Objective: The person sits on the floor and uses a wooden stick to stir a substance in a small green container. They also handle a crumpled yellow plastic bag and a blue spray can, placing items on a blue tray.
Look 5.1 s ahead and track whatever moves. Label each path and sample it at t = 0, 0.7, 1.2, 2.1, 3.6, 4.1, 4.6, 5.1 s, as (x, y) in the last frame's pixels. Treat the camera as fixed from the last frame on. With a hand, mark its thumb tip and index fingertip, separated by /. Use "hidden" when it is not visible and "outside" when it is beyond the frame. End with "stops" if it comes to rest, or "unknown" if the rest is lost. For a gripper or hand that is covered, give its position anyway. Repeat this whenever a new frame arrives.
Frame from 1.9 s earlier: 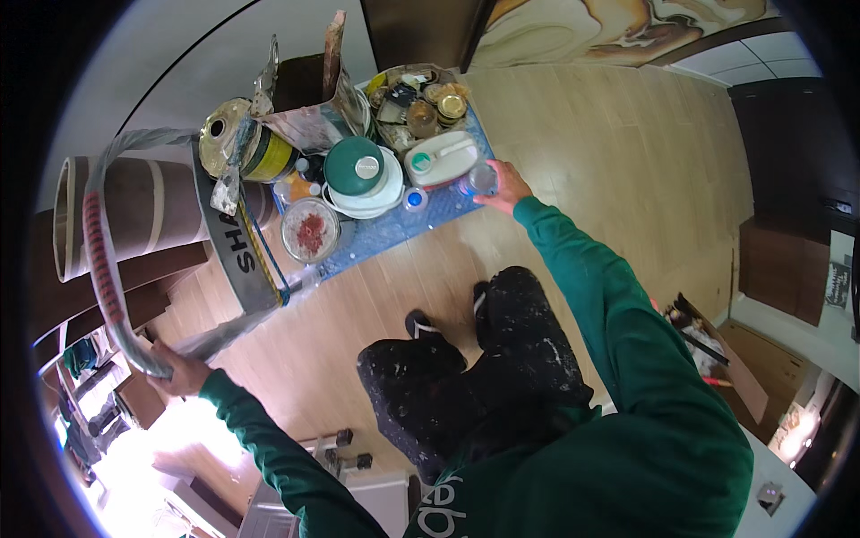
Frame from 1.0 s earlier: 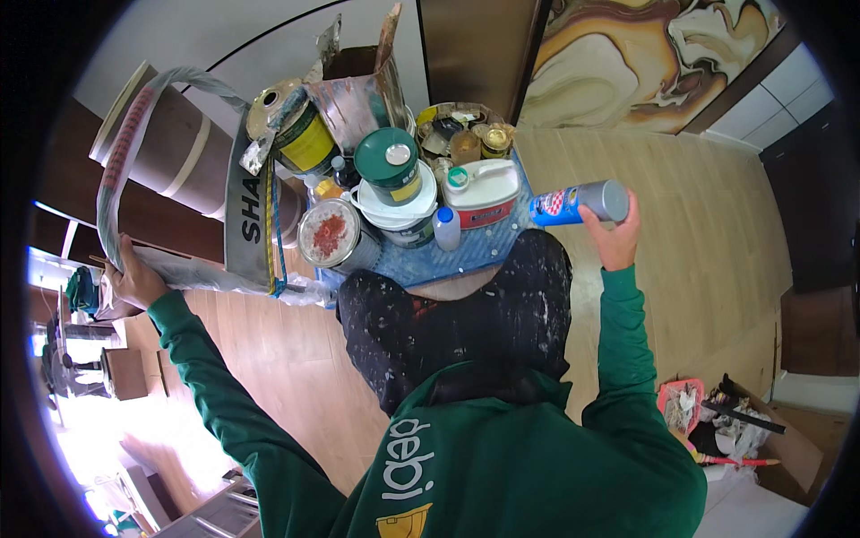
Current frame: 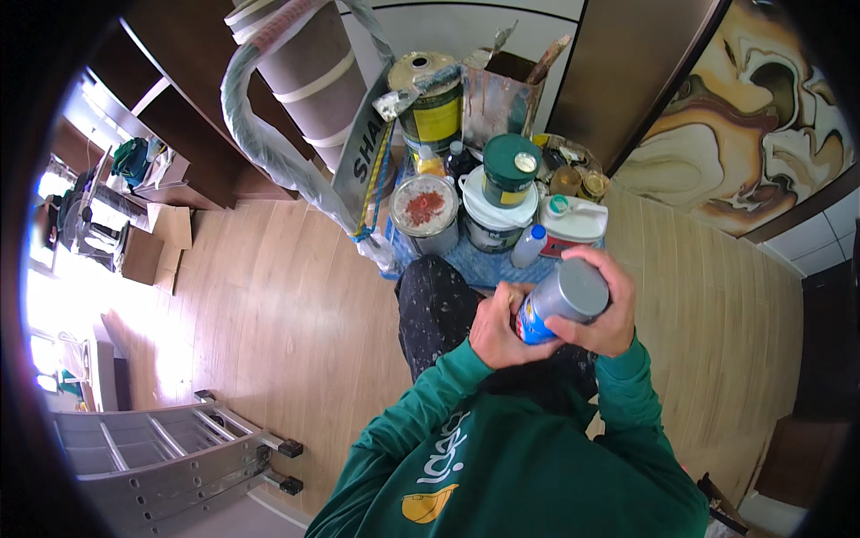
blue spray can: (540, 316) (565, 362) (563, 306) (493, 285) (590, 314) (613, 334) (612, 298) (565, 327)
grey spray can cap: (578, 289) (620, 331) (597, 273) (571, 259) (551, 269) stops
small white bottle cap: (525, 161) (525, 161) (525, 161) (525, 161) (525, 161) (518, 163) (519, 177) (507, 285)
thin wooden stick: hidden hidden hidden hidden hidden (504, 144) (486, 158) (492, 297)
left hand: (557, 341)/(516, 305) (575, 395)/(566, 324) (561, 348)/(541, 288) (510, 320)/(474, 266) (550, 256)/(528, 234) (521, 178)/(508, 155) (520, 183)/(502, 177) (501, 278)/(505, 281)
right hand: (549, 319)/(571, 256) (623, 393)/(604, 312) (571, 273)/(578, 262) (570, 266)/(571, 242) (604, 302)/(620, 263) (636, 312)/(648, 286) (608, 277)/(617, 234) (541, 323)/(539, 279)

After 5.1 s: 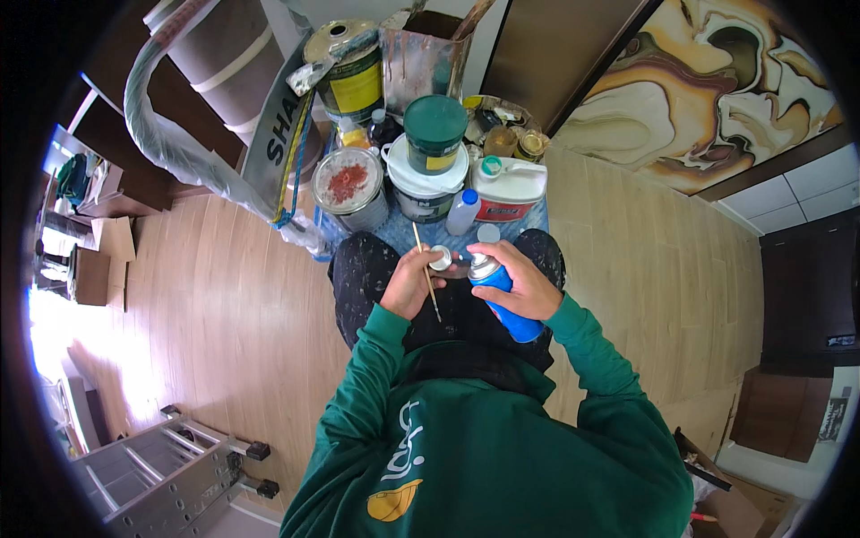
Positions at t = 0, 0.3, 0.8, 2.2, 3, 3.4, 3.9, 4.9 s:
blue spray can: (505, 299) (489, 296) (473, 273) (464, 264) (465, 261) (464, 261) (463, 260) (524, 163)
small white bottle cap: (439, 257) (435, 253) (448, 255) (455, 242) (456, 238) (458, 237) (457, 236) (439, 223)
thin wooden stick: (426, 272) (425, 271) (441, 277) (450, 263) (452, 261) (454, 259) (453, 258) (438, 247)
left hand: (433, 251)/(438, 253) (420, 240)/(437, 245) (425, 244)/(447, 250) (434, 230)/(457, 233) (440, 228)/(455, 234) (440, 226)/(457, 230) (439, 224)/(457, 231) (419, 213)/(442, 215)
right hand: (478, 295)/(472, 249) (463, 296)/(457, 249) (466, 285)/(454, 243) (462, 269)/(457, 237) (466, 266)/(461, 234) (466, 264)/(462, 232) (468, 263)/(463, 230) (522, 164)/(552, 119)

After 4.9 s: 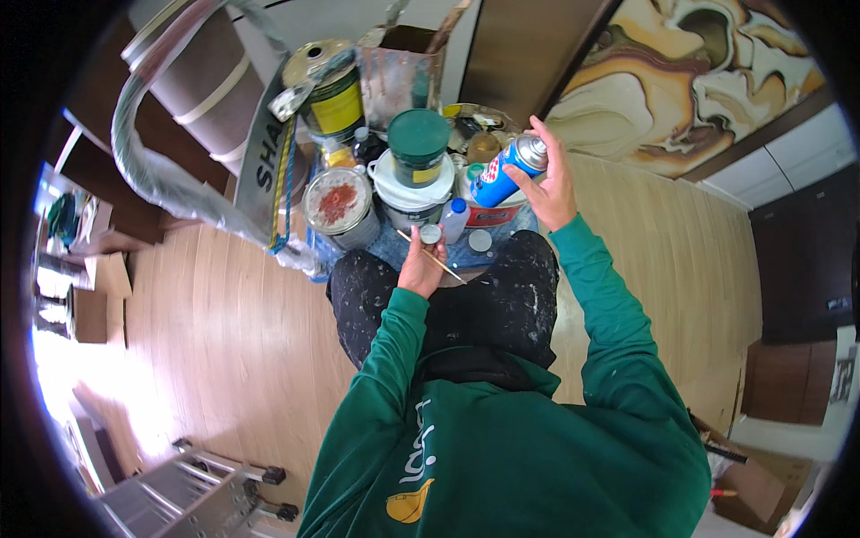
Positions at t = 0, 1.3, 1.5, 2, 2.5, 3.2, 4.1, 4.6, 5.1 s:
blue spray can: (508, 171) (516, 222) stops
small white bottle cap: (430, 234) (435, 225) (439, 224) (441, 216) (433, 141) (419, 136) stops
thin wooden stick: (431, 257) (439, 251) (441, 251) (443, 246) (349, 256) (365, 280) (542, 256) (533, 270) (509, 283)
left hand: (409, 226)/(433, 225) (415, 214)/(438, 216) (417, 214)/(442, 215) (410, 210)/(439, 217) (376, 259)/(364, 273) (312, 255)/(343, 243) (380, 314)/(353, 283) (356, 243)/(362, 263) (386, 308)/(368, 278)
right hand: (506, 168)/(531, 122) (507, 216)/(529, 200) (471, 228)/(488, 202) (446, 232)/(453, 202) (432, 153)/(442, 121) (419, 162)/(424, 134) (550, 277)/(548, 277) (549, 286)/(551, 287) (529, 296)/(531, 292)

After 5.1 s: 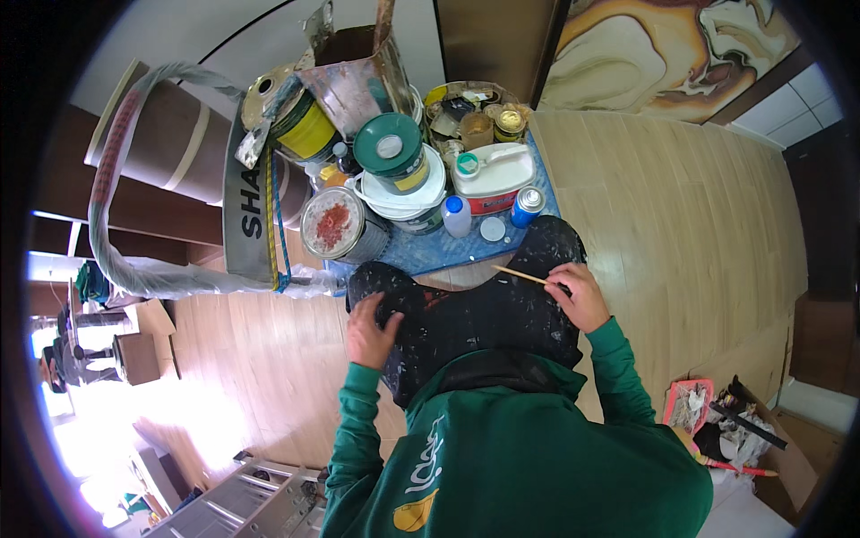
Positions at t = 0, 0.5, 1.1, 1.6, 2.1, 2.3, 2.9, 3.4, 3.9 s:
thin wooden stick: (525, 276) (463, 259) (412, 195) (414, 195) (409, 204) stops
crumpled yellow plastic bag: hidden hidden hidden hidden hidden hidden (526, 114) (522, 112) (562, 114)
left hand: (402, 318)/(380, 291) (431, 279)/(434, 273) (403, 211)/(395, 204) (407, 211)/(399, 206) (402, 219)/(395, 216) (406, 218)/(389, 213) (388, 333)/(353, 318) (392, 341)/(353, 331) (395, 345)/(356, 333)
right hand: (547, 290)/(549, 285) (506, 266)/(504, 241) (538, 277)/(542, 256) (538, 277)/(542, 260) (539, 277)/(542, 261) (539, 277)/(542, 261) (531, 120)/(532, 106) (521, 122)/(523, 117) (579, 119)/(563, 109)

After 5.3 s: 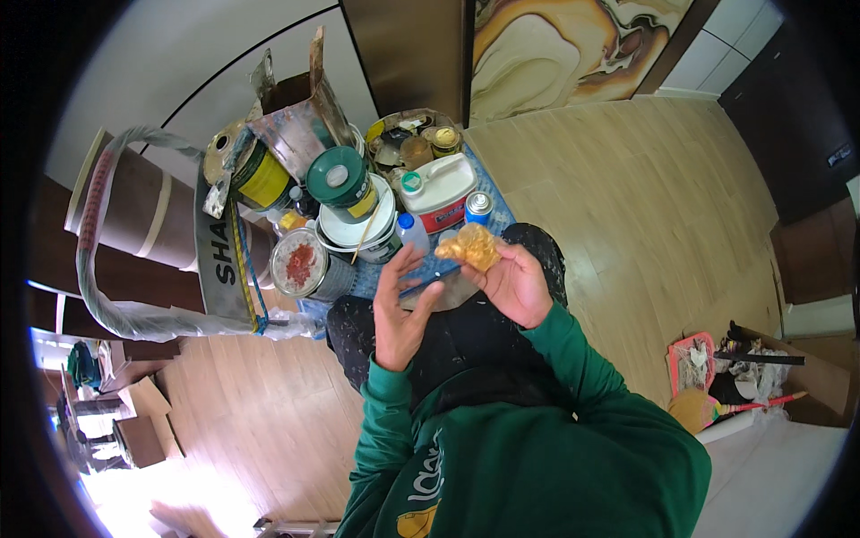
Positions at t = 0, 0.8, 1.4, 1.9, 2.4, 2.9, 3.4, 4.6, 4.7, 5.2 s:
crumpled yellow plastic bag: (470, 247) (490, 308) (472, 322) (473, 327) (457, 323) (473, 323) (488, 311) (460, 319) (454, 310) (441, 315)
left hand: (437, 284)/(410, 247) (477, 315)/(476, 296) (473, 325)/(470, 311) (476, 335)/(472, 325) (459, 319)/(455, 314) (470, 323)/(463, 315) (490, 323)/(484, 292) (447, 308)/(449, 319) (417, 300)/(425, 315) (426, 303)/(414, 307)
right hand: (500, 244)/(476, 238) (492, 313)/(490, 298) (479, 331)/(482, 317) (483, 330)/(488, 324) (468, 331)/(471, 316) (481, 314)/(485, 306) (503, 296)/(508, 288) (481, 311)/(478, 301) (487, 304)/(484, 298) (448, 315)/(446, 305)

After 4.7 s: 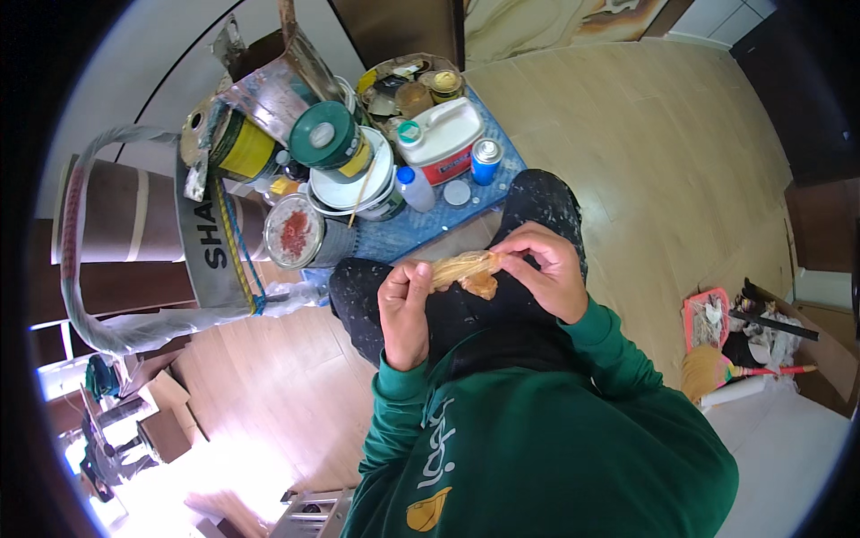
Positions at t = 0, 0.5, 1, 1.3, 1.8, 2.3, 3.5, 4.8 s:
crumpled yellow plastic bag: (465, 272) (451, 277) (457, 263) (447, 268) (446, 268) (434, 274) (432, 287) (408, 274)
left hand: (422, 263)/(432, 279) (433, 264)/(420, 270) (408, 269)/(427, 261) (395, 261)/(421, 249) (413, 264)/(423, 250) (419, 268)/(420, 257) (418, 285)/(419, 265) (395, 273)/(401, 260)
right hand: (502, 263)/(498, 257) (458, 276)/(455, 265) (475, 233)/(461, 229) (461, 260)/(457, 253) (458, 242)/(451, 238) (441, 262)/(455, 236) (454, 274)/(435, 272) (427, 283)/(431, 271)

